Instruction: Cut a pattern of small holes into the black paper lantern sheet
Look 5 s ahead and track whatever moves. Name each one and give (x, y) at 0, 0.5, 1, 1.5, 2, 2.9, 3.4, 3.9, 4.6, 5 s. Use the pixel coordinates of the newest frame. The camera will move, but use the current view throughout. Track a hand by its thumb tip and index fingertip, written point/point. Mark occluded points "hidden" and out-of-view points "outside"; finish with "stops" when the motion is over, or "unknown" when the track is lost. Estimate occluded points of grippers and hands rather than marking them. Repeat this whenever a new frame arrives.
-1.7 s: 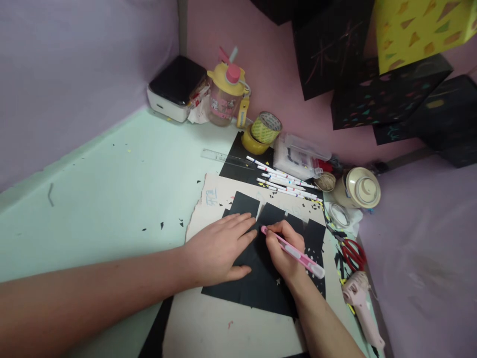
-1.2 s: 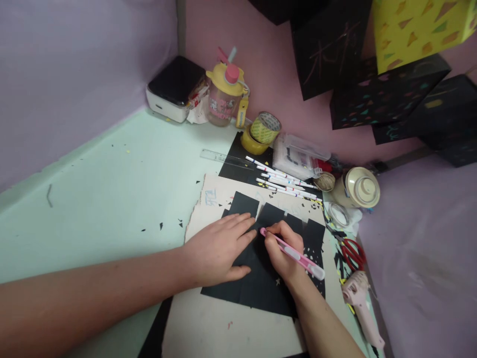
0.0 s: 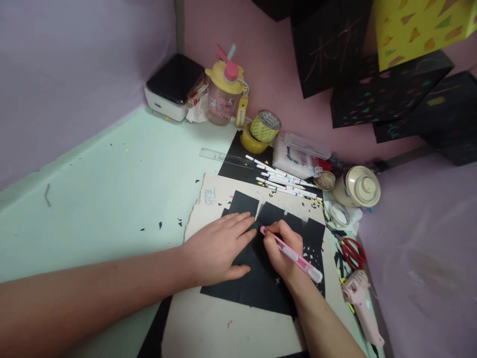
pink craft knife: (292, 254) (295, 242) (305, 225) (297, 224) (291, 220) stops
right hand: (268, 232)/(266, 238) (273, 223)/(274, 221) (285, 216)/(279, 212) (277, 223)/(273, 217) (275, 223)/(269, 224) stops

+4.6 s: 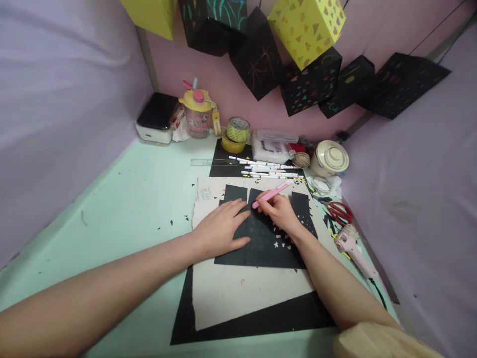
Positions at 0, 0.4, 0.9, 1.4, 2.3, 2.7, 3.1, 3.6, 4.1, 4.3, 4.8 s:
pink craft knife: (272, 195) (272, 195) (277, 197) (277, 200) (279, 206) (278, 206) (277, 214) stops
right hand: (258, 200)/(256, 204) (258, 200)/(256, 204) (260, 198)/(263, 202) (258, 200)/(259, 200) (262, 204)/(261, 208) (260, 204)/(261, 209) (259, 209)/(259, 213) stops

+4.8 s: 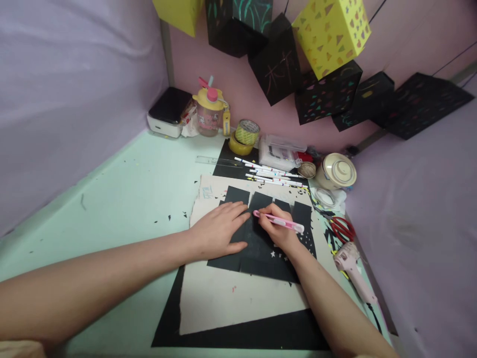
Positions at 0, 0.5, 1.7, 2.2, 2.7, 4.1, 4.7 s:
pink craft knife: (279, 221) (278, 220) (279, 215) (278, 214) (279, 214) (281, 215) (285, 213)
left hand: (245, 244)/(251, 215) (245, 244)/(250, 215) (164, 105)/(164, 110) unknown
right hand: (261, 214)/(260, 218) (261, 214)/(260, 218) (262, 210)/(262, 218) (263, 210)/(262, 216) (264, 209)/(263, 216) (264, 210)/(264, 216) (268, 208)/(268, 213)

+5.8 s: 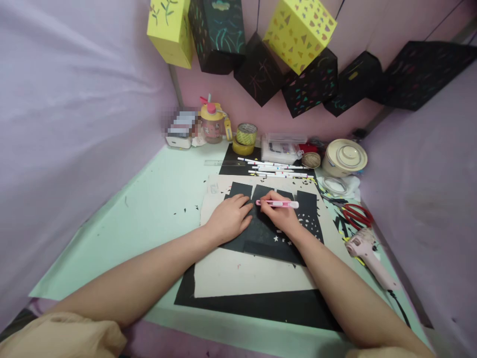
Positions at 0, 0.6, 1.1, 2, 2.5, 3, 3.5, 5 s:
pink craft knife: (277, 204) (277, 205) (277, 205) (276, 206) (285, 197) (281, 201) stops
right hand: (261, 202)/(263, 207) (261, 202)/(263, 208) (260, 202)/(263, 209) (261, 202)/(263, 208) (266, 196)/(263, 196) (264, 206)/(267, 208) stops

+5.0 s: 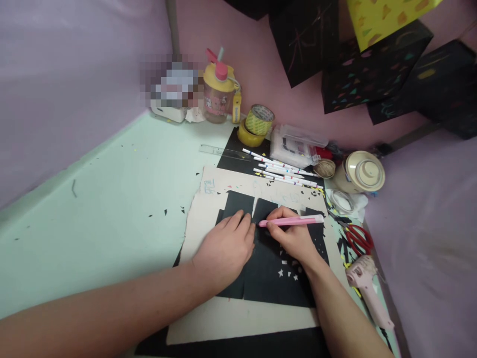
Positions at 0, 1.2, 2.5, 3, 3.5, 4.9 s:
pink craft knife: (291, 221) (292, 221) (295, 220) (297, 229) (288, 238) (283, 249)
right hand: (268, 223)/(270, 226) (268, 222)/(270, 225) (274, 218)/(276, 223) (273, 221)/(273, 222) (266, 225)/(266, 232) (263, 228)/(262, 237)

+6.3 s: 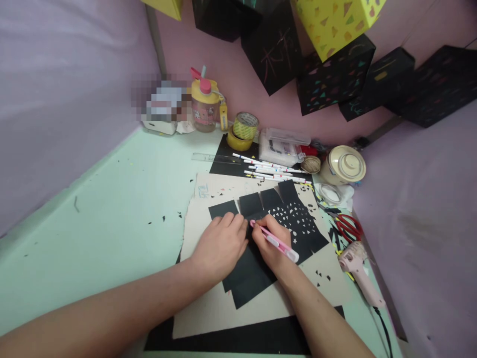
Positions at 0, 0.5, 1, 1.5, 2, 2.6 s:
pink craft knife: (274, 241) (275, 240) (276, 240) (275, 239) (277, 239) (286, 231)
right hand: (256, 224)/(256, 234) (256, 224)/(256, 233) (257, 225)/(256, 233) (257, 224)/(256, 233) (258, 224)/(258, 234) (264, 222)/(265, 228)

